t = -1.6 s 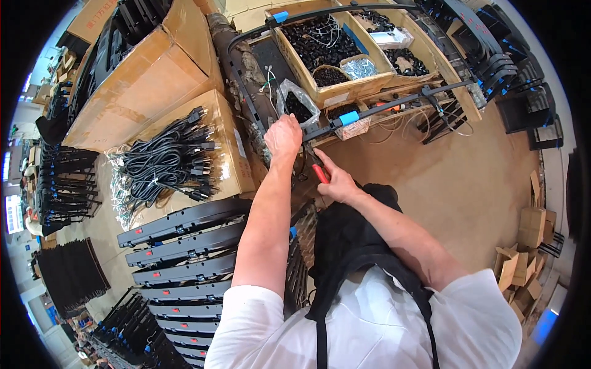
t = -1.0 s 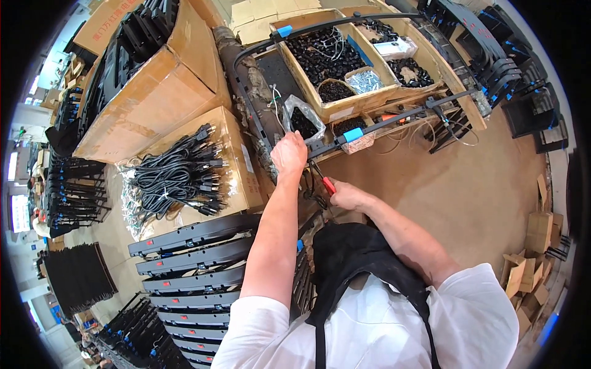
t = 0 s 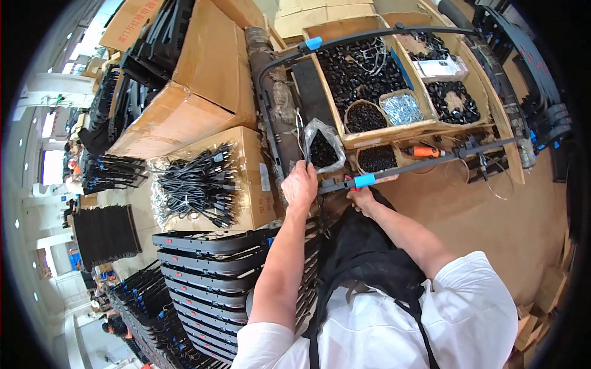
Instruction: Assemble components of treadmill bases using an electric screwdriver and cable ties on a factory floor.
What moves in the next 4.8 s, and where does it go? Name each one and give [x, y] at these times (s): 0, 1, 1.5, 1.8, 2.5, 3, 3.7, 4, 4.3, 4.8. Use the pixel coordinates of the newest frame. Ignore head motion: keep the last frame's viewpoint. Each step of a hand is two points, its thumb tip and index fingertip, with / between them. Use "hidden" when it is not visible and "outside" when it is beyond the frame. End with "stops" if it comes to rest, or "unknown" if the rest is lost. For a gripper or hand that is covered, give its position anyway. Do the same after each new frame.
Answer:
black vented plastic motor cover: hidden [130, 86] [130, 86] [131, 84] [106, 81] [113, 34] [298, 126] [290, 130] [299, 128] [283, 117]
left hand: [311, 164]/[305, 170] [294, 159]/[285, 156] [110, 127]/[105, 138] [126, 110]/[115, 114] [103, 114]/[102, 110] [166, 72]/[131, 61] [305, 207]/[286, 196] [296, 210]/[286, 203] [296, 192]/[287, 184] [381, 148]/[382, 147]
right hand: [347, 194]/[352, 192] [394, 194]/[387, 184] [390, 181]/[389, 168] [390, 191]/[390, 181] [382, 193]/[384, 187] [335, 70]/[323, 62] [313, 125]/[306, 119] [302, 127]/[298, 121] [317, 121]/[318, 115] [429, 160]/[420, 160]

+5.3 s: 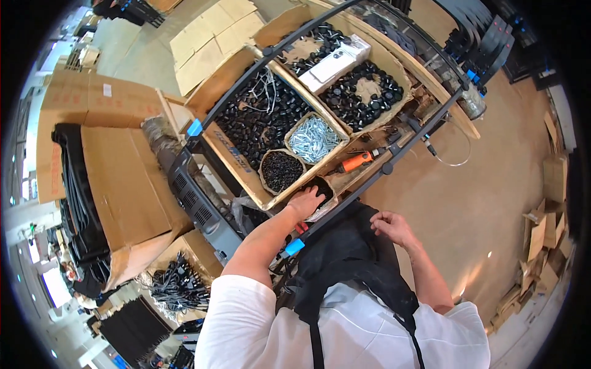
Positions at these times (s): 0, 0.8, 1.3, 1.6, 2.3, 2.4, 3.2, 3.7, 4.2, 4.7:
black vented plastic motor cover: [203, 210] [203, 210] [203, 210] [203, 210] [203, 210] [203, 210] [203, 210] [203, 210] [222, 218] [228, 208]
orange electric screwdriver: [356, 161] [363, 160] [374, 153] [391, 186] [374, 198] [358, 205] [325, 235] [273, 241] [180, 230] [176, 226]
handful of small black screws: hidden [320, 200] [318, 201] [321, 200] [302, 205] [302, 213] [300, 234] [289, 251] hidden hidden
left hand: [313, 205]/[321, 199] [321, 192]/[324, 196] [324, 194]/[326, 196] [324, 193]/[332, 193] [289, 191]/[298, 188] [288, 202]/[297, 197] [282, 228]/[287, 224] [275, 249]/[276, 238] [241, 269]/[238, 261] [239, 246]/[227, 244]
right hand: [375, 223]/[372, 223] [345, 162]/[345, 166] [360, 156]/[357, 154] [374, 187]/[375, 179] [356, 208]/[352, 173] [341, 216]/[332, 182] [318, 243]/[300, 223] [270, 250]/[250, 231] [186, 242]/[171, 228] [181, 239]/[169, 223]

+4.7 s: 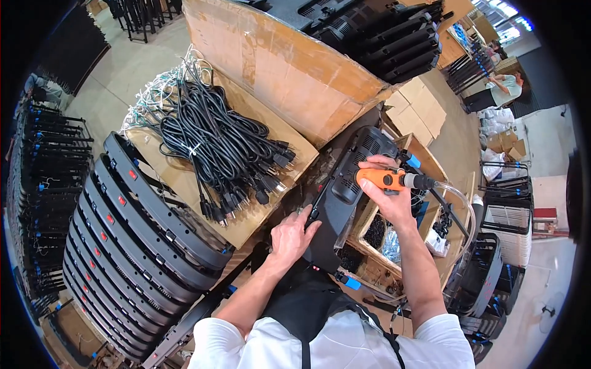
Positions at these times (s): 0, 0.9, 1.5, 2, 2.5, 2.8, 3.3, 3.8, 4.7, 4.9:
orange electric screwdriver: [380, 179] [367, 176] [363, 174] [370, 176] [378, 176] [375, 177] [369, 177] [387, 191] [392, 302] [385, 309]
left hand: [318, 225]/[309, 206] [314, 221]/[309, 209] [316, 220]/[311, 208] [320, 219]/[309, 215] [326, 220]/[316, 218] [325, 220]/[315, 219] [312, 243]/[302, 224] [298, 235]/[293, 226] [327, 285]/[334, 284] [324, 282]/[332, 285]
right hand: [362, 182]/[371, 160] [349, 182]/[354, 161] [346, 181]/[348, 163] [352, 182]/[356, 160] [361, 180]/[366, 159] [357, 182]/[362, 161] [352, 183]/[353, 167] [367, 194]/[375, 170] [380, 306]/[388, 288] [371, 312]/[378, 295]

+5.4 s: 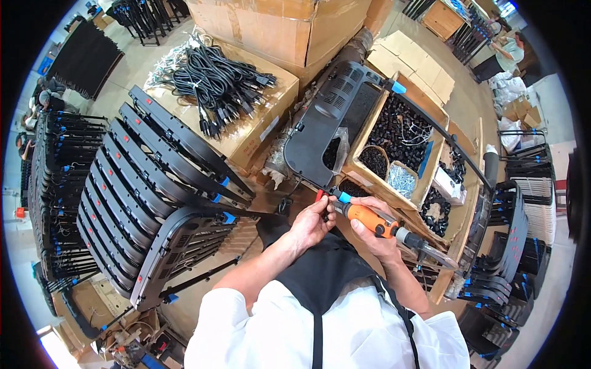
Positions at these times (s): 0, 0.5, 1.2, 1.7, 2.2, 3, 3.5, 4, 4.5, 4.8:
orange electric screwdriver: [372, 221] [360, 201] [357, 197] [349, 197] [328, 178] [331, 176] [340, 167] [323, 133] [310, 129] [309, 128]
handful of small black screws: [325, 215] [321, 217] [314, 214] [311, 199] [309, 201] [302, 202] [304, 181] [309, 180] [307, 175] [305, 171]
left hand: [322, 196]/[333, 199] [324, 199]/[333, 203] [317, 196]/[323, 200] [309, 180]/[316, 184] [304, 183]/[315, 184] [300, 183]/[309, 185] [298, 161]/[308, 165] [303, 161]/[315, 160] [295, 169]/[306, 172] [289, 172]/[299, 173]
right hand: [354, 223]/[363, 201] [341, 201]/[348, 180] [338, 200]/[343, 178] [332, 200]/[336, 178] [311, 182]/[313, 162] [313, 182]/[314, 160] [321, 174]/[325, 147] [306, 139]/[312, 116] [297, 138]/[298, 125] [296, 138]/[296, 124]

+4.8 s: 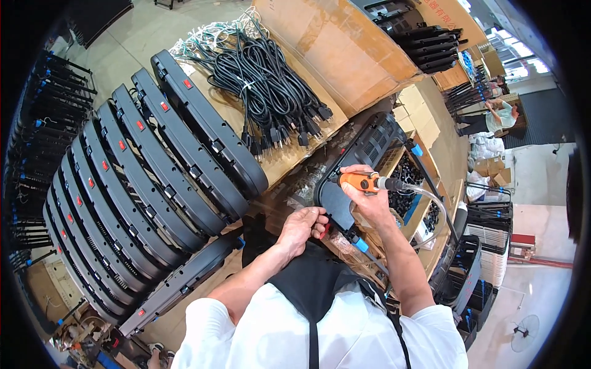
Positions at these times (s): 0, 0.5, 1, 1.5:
orange electric screwdriver: [360, 182] [405, 201] [440, 195] [446, 151]
handful of small black screws: [331, 211] [330, 206] [390, 184] [395, 188]
left hand: [316, 209]/[324, 211] [332, 187]/[339, 192] [391, 167]/[396, 171] [396, 172]/[401, 177]
right hand: [344, 186]/[348, 172] [388, 203]/[396, 180] [429, 194]/[437, 179] [438, 146]/[442, 138]

